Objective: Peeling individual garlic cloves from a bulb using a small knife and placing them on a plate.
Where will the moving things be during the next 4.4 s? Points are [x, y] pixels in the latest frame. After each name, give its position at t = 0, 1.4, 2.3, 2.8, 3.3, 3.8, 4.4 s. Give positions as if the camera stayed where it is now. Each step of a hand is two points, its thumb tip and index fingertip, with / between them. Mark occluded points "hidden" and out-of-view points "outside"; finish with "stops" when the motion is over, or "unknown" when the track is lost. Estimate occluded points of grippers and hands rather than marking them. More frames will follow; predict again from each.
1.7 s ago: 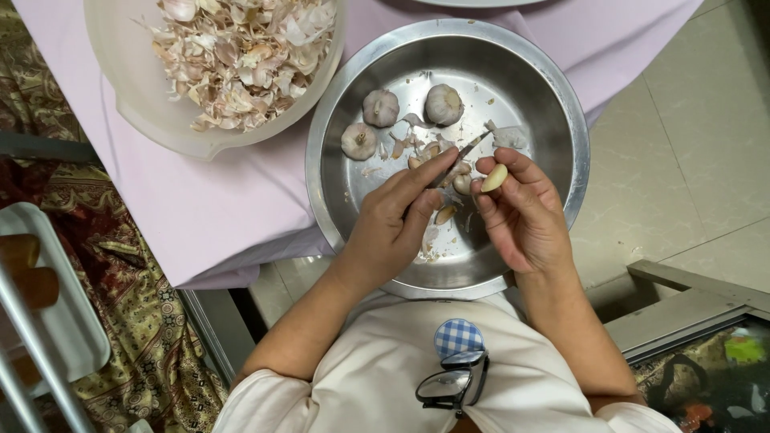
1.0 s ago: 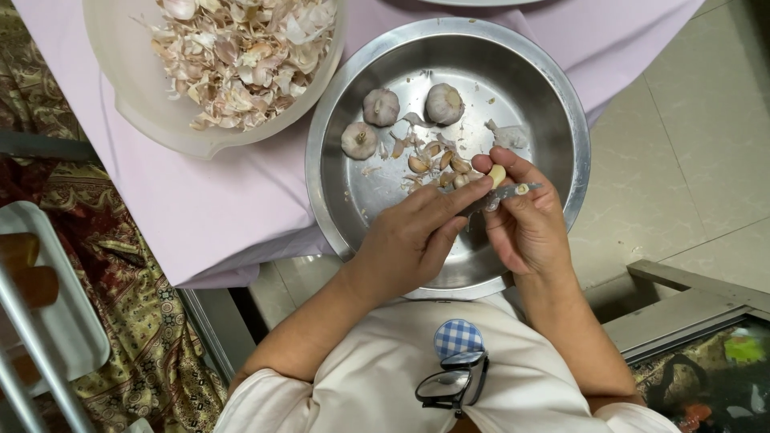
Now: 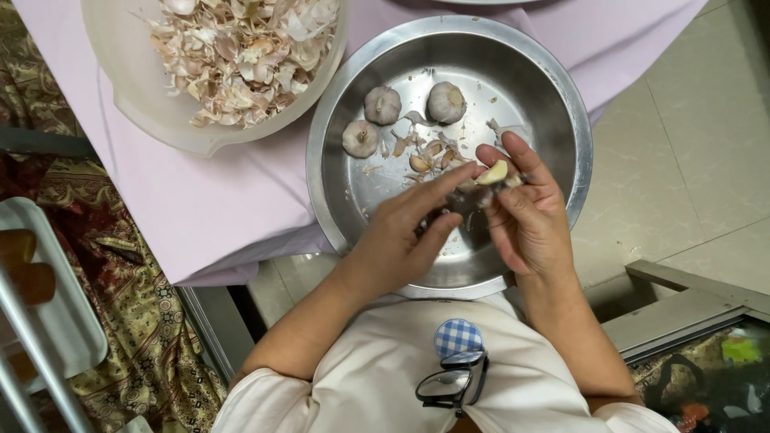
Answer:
small green-handled knife: [463, 200] [477, 215] [473, 200] [439, 173] [432, 166] [418, 163] [432, 168]
left hand: [457, 211]/[476, 160] [471, 225]/[491, 174] [468, 213]/[484, 166] [430, 188]/[444, 153] [425, 182]/[433, 150] [410, 179]/[418, 144] [422, 185]/[427, 146]
right hand: [502, 189]/[509, 142] [509, 184]/[513, 156] [504, 192]/[516, 156] [500, 167]/[507, 140] unknown

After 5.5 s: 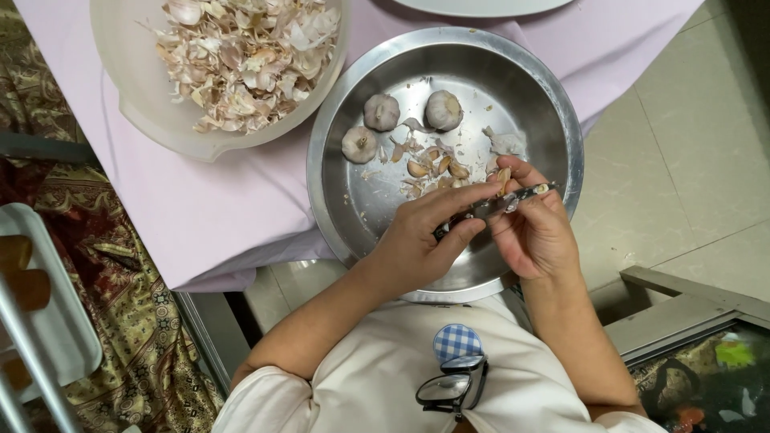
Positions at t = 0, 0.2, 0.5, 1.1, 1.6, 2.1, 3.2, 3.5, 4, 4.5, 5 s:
small green-handled knife: [486, 208] [488, 209] [490, 205] [487, 202] [485, 209] [479, 199] [465, 182] [468, 180] [471, 202] [458, 188] [479, 205]
left hand: [483, 218]/[500, 179] [479, 220]/[496, 185] [482, 218]/[494, 185] [481, 217]/[489, 181] [478, 219]/[494, 189] [476, 214]/[483, 179] [458, 199]/[470, 167] [458, 199]/[471, 166] [463, 224]/[475, 187] [453, 203]/[452, 161] [478, 220]/[488, 174]
right hand: [509, 192]/[503, 162] [508, 194]/[502, 166] [505, 194]/[504, 164] [502, 190]/[512, 165] [505, 197]/[505, 170] [495, 186]/[503, 163] [492, 188]/[493, 159] [481, 192]/[495, 146] [496, 171]/[499, 158] [498, 175]/[501, 164] [489, 190]/[504, 170]

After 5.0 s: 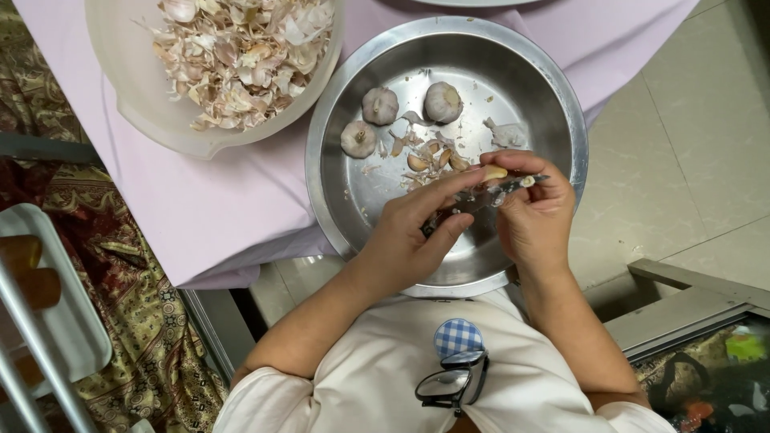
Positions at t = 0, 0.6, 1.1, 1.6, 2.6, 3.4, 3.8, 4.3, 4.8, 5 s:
small green-handled knife: [476, 198] [481, 196] [478, 195] [479, 194] [458, 196] [468, 201] [481, 223] [472, 189] [471, 182] [469, 183]
garlic clove: [493, 173] [497, 177] [492, 175] [495, 177] [483, 173] [486, 181] [502, 154] [488, 165] stops
left hand: [476, 213]/[485, 166] [474, 205]/[493, 167] [471, 211]/[483, 171] [473, 206]/[490, 168] [458, 204]/[470, 172] [459, 218]/[477, 184] [467, 238]/[488, 206] [466, 203]/[471, 157] [465, 198]/[477, 153] [461, 196]/[476, 152]
right hand: [488, 183]/[503, 162] [488, 181]/[529, 142] [493, 185]/[537, 138] [491, 183]/[536, 136] [480, 188]/[511, 148] [495, 172]/[500, 164] [510, 159]/[515, 146] [494, 175]/[505, 160] [483, 184]/[500, 179] [482, 184]/[498, 178]

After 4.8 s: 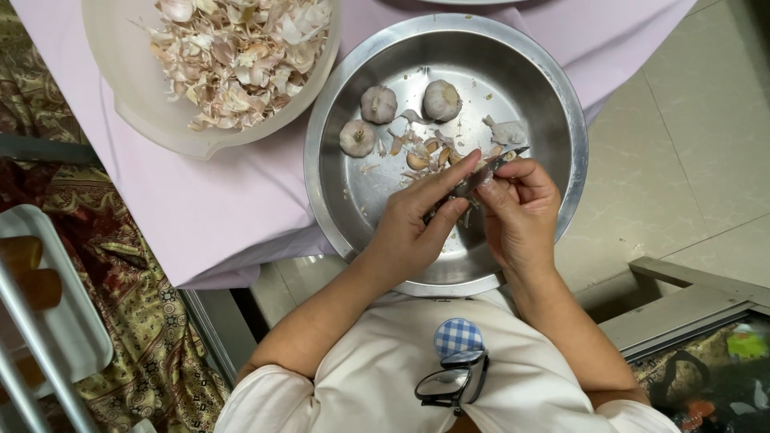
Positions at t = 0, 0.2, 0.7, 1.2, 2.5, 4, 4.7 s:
small green-handled knife: [470, 182] [468, 182] [460, 180] [467, 189] [458, 192] [469, 222] [462, 207]
left hand: [464, 198]/[476, 153] [460, 196]/[475, 152] [449, 197]/[466, 159] [458, 205]/[471, 160] [447, 205]/[466, 172] [452, 228]/[476, 196] [451, 219]/[465, 168]
right hand: [483, 183]/[499, 177] [481, 183]/[498, 177] [485, 181]/[492, 164] [488, 180]/[498, 168] [498, 172]/[494, 158] [489, 179]/[485, 163] [502, 179]/[499, 153]

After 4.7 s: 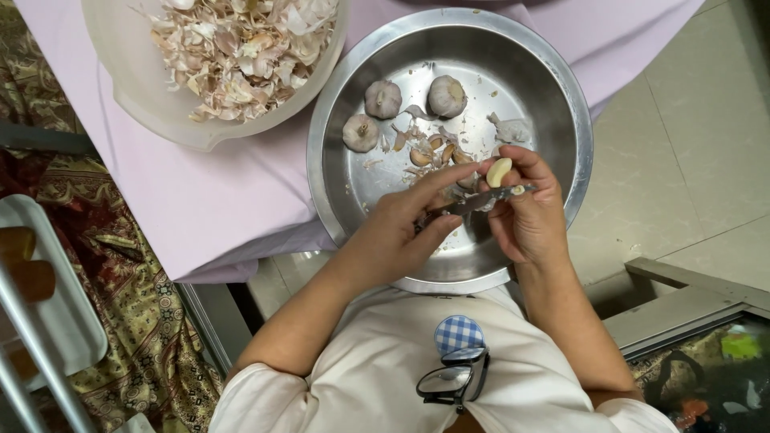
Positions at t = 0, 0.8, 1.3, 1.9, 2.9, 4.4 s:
small green-handled knife: [469, 204] [456, 177] [479, 194] [461, 183] [465, 185] [441, 150]
garlic clove: [498, 171] [489, 179] [491, 177] [484, 179] [484, 179] [488, 174]
left hand: [457, 216]/[473, 165] [443, 188]/[466, 141] [458, 209]/[489, 172] [448, 194]/[474, 152] [459, 193]/[481, 155] [440, 183]/[466, 144]
right hand: [507, 177]/[504, 151] [501, 181]/[493, 156] [496, 185]/[492, 161] [492, 181]/[490, 161] [490, 177]/[491, 158] [496, 176]/[487, 155]

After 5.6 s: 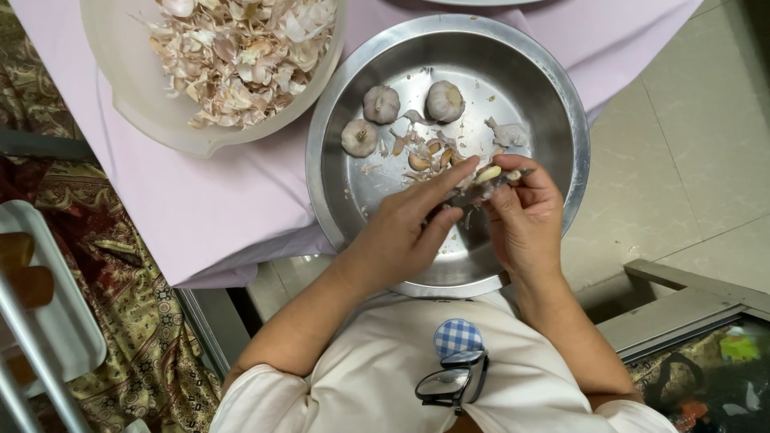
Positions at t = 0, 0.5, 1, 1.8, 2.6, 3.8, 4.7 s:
small green-handled knife: [469, 195] [467, 191] [472, 192] [468, 191] [447, 190] [400, 179] [458, 187]
left hand: [455, 204]/[478, 159] [458, 200]/[485, 166] [463, 202]/[487, 163] [461, 201]/[483, 163] [447, 195]/[466, 160] [399, 178]/[403, 152] [451, 196]/[465, 159]
right hand: [494, 182]/[500, 160] [493, 182]/[504, 164] [489, 183]/[509, 158] [499, 177]/[509, 158] [481, 181]/[488, 160] [438, 222]/[429, 213] [493, 178]/[486, 154]

